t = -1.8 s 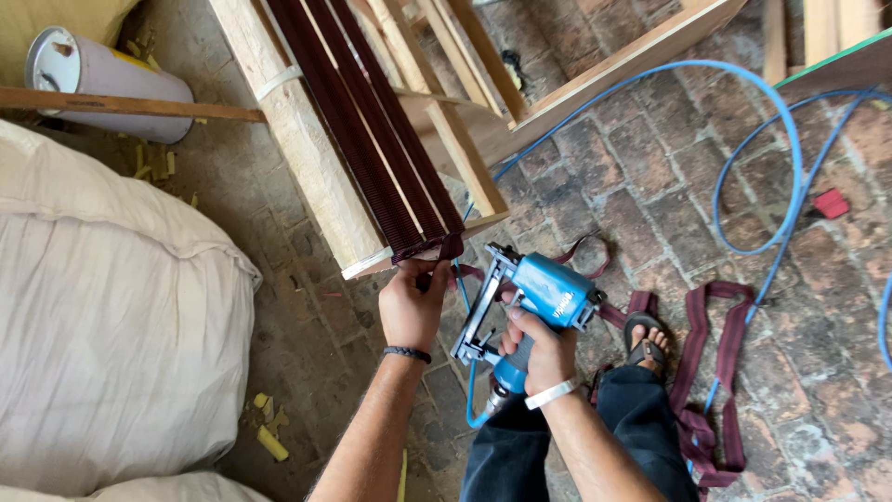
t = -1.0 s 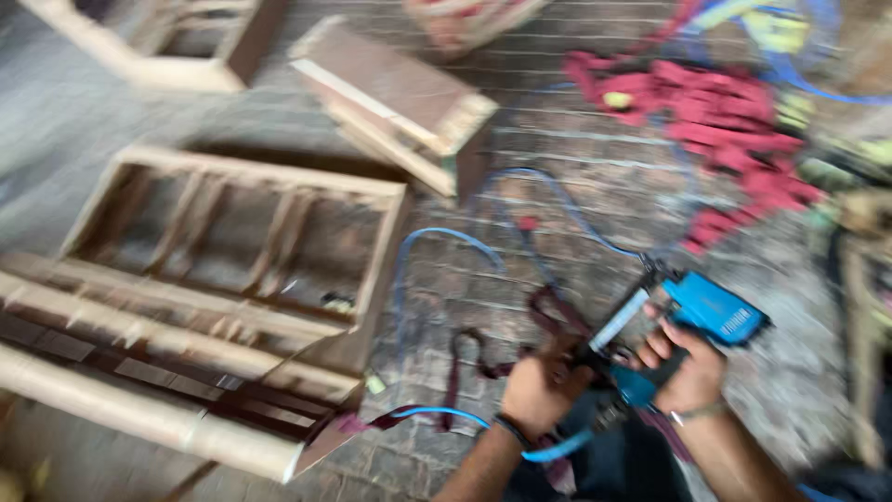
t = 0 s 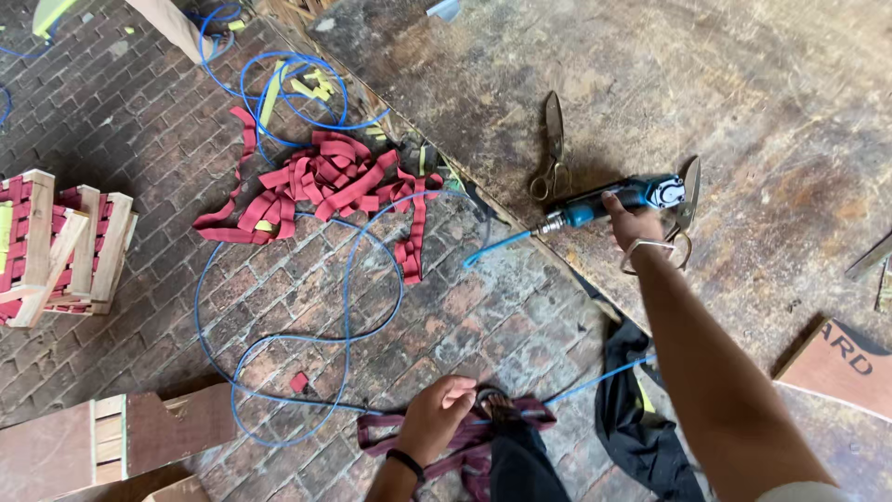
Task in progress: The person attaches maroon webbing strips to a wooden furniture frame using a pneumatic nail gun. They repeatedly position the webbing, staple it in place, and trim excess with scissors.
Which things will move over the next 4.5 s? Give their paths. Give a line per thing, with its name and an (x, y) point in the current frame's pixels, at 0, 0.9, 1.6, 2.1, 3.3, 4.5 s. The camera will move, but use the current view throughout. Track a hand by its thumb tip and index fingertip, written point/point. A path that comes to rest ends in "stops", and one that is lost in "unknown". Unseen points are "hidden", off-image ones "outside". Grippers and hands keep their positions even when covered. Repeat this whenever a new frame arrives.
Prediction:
blue pneumatic staple gun with air hose: (624, 199) (602, 206) stops
large brass-handled scissors: (684, 216) (680, 222) (285, 419) outside outside outside
long maroon webbing strip: (467, 430) (467, 430) (467, 430) (467, 430) outside outside
left hand: (470, 394)/(470, 383) (442, 356)/(443, 343) (317, 467)/(318, 450) outside outside outside
right hand: (610, 204)/(604, 213) (676, 258)/(682, 250) (382, 410)/(396, 395) outside outside outside

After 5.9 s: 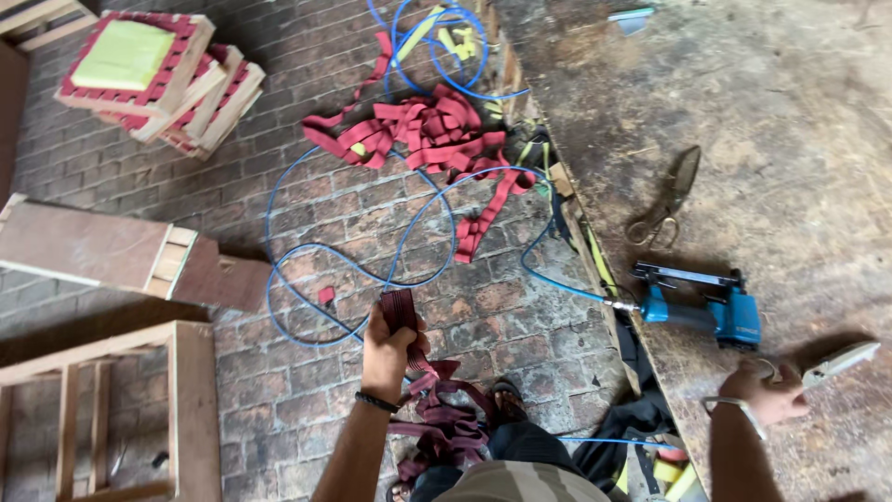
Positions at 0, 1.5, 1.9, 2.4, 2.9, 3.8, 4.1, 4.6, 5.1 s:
blue pneumatic staple gun with air hose: (704, 310) (268, 346) (186, 359) (102, 310) outside outside outside outside outside
long maroon webbing strip: (404, 323) outside outside outside outside outside outside outside outside
left hand: (409, 335)/(405, 312) outside outside outside outside outside outside outside outside
right hand: (748, 364)/(767, 381) (278, 374)/(274, 343) (195, 378)/(199, 352) (105, 319)/(113, 308) outside outside outside outside outside

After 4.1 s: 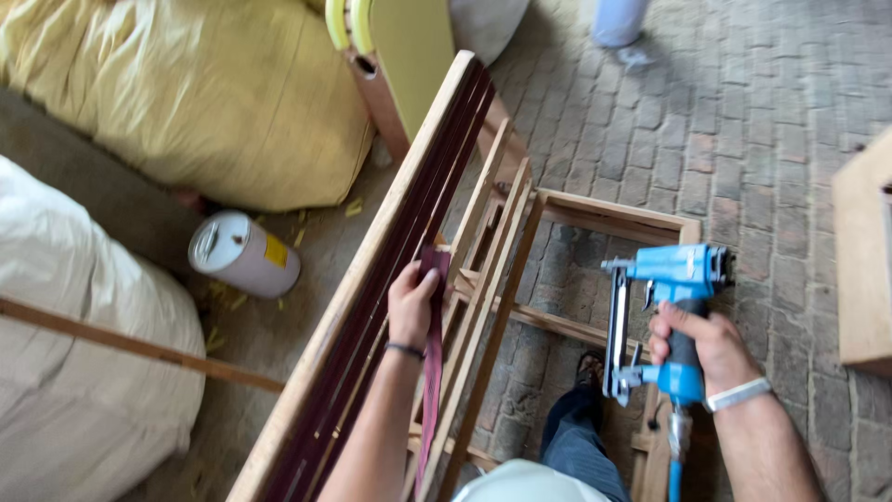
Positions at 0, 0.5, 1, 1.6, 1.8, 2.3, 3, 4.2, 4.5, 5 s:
blue pneumatic staple gun with air hose: (672, 310) (708, 138) (650, 41) (564, 12) (541, 13) (512, 16) (506, 11) outside outside outside
long maroon webbing strip: (433, 321) (520, 193) (520, 98) (505, 55) (496, 49) (483, 40) (477, 46) (491, 30) outside (477, 1)
left hand: (434, 273)/(437, 270) (526, 139)/(526, 139) (520, 76)/(523, 80) (505, 55)/(497, 56) (498, 49)/(490, 52) (487, 40)/(481, 43) (485, 47)/(481, 51) (505, 29)/(502, 46) outside (492, 3)/(472, 32)
right hand: (663, 303)/(661, 316) (702, 131)/(680, 141) (645, 41)/(640, 54) (559, 10)/(556, 21) (536, 10)/(532, 20) (508, 12)/(507, 20) (505, 6)/(500, 19) outside outside outside

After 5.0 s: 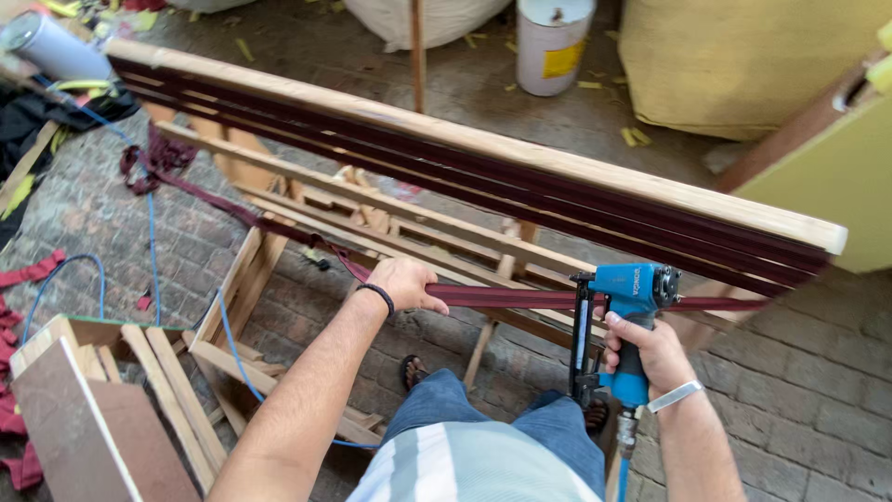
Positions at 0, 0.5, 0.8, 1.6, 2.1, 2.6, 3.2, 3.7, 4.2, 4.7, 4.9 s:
blue pneumatic staple gun with air hose: (627, 323) (415, 221) (293, 223) (295, 107) (215, 208) (35, 176) outside (23, 219) (63, 194) (74, 194) (82, 194)
long maroon webbing strip: (467, 296) (288, 299) (183, 304) (228, 187) (176, 207) (146, 160) (118, 187) (126, 184) (142, 180) (145, 181) (152, 182)
left hand: (445, 315)/(421, 291) (278, 326)/(264, 296) (163, 324)/(151, 308) (266, 187)/(279, 193) (159, 208)/(155, 217) (128, 164)/(121, 169) (99, 190)/(89, 191) (113, 185)/(106, 186) (127, 181)/(128, 181) (131, 182)/(132, 182) (137, 180)/(134, 178)
right hand: (605, 315)/(598, 314) (395, 230)/(413, 237) (274, 231)/(292, 235) (284, 111)/(295, 119) (209, 203)/(216, 209) (29, 171)/(37, 178) outside (19, 205)/(21, 209) (64, 184)/(76, 189) (76, 183)/(88, 189) (81, 182)/(95, 188)

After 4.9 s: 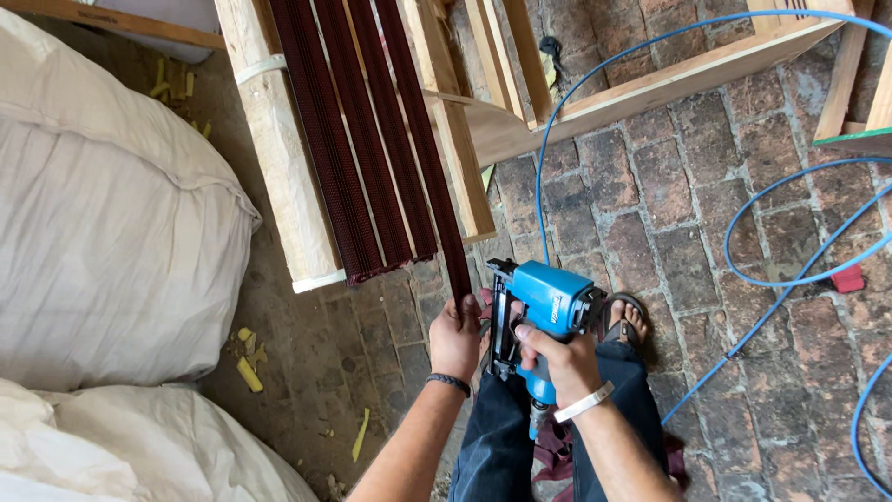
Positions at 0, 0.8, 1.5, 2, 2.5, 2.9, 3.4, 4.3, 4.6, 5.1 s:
blue pneumatic staple gun with air hose: (544, 315) (522, 305) (523, 319) (517, 324) (519, 321) (529, 333) outside hidden outside outside
long maroon webbing strip: (457, 272) (453, 249) (442, 244) (438, 238) (435, 239) (437, 236) (426, 336) outside stops
left hand: (469, 298)/(474, 317) (441, 268)/(446, 261) (445, 263)/(444, 269) (449, 262)/(444, 266) (447, 260)/(441, 274) (446, 260)/(442, 275) outside outside outside outside
right hand: (519, 330)/(517, 311) (489, 321)/(486, 294) (479, 322)/(478, 301) (470, 321)/(467, 318) (472, 319)/(471, 305) (480, 326)/(482, 309) outside outside outside outside

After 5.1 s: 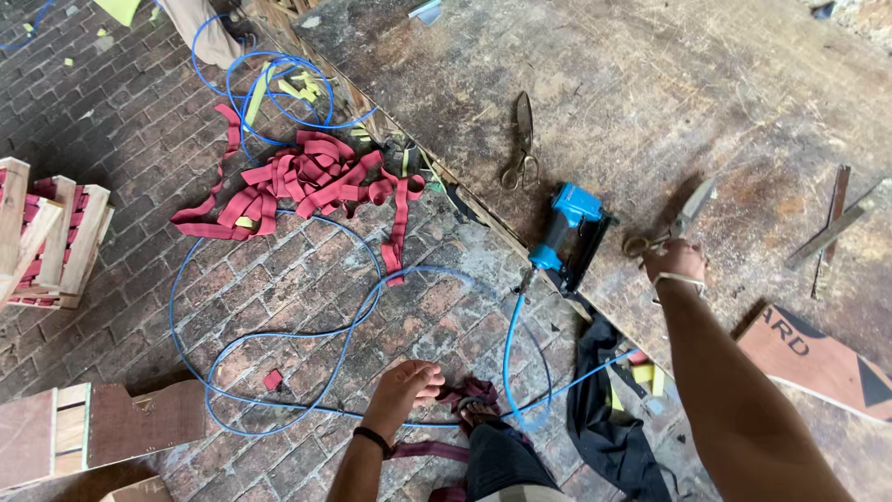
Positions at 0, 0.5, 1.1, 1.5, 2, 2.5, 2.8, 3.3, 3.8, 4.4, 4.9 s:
large brass-handled scissors: (675, 229) (700, 244) (272, 436) outside outside outside outside outside outside (391, 283) (632, 219)
long maroon webbing strip: (439, 449) (439, 449) (439, 449) (439, 449) outside outside outside outside outside (306, 460) (367, 383)
left hand: (429, 371)/(438, 371) (413, 381)/(424, 379) outside outside outside outside outside outside outside (164, 460)/(190, 428) (330, 330)/(322, 305)
right hand: (643, 252)/(669, 249) (683, 251)/(711, 261) (370, 411)/(389, 417) outside outside outside outside outside unknown

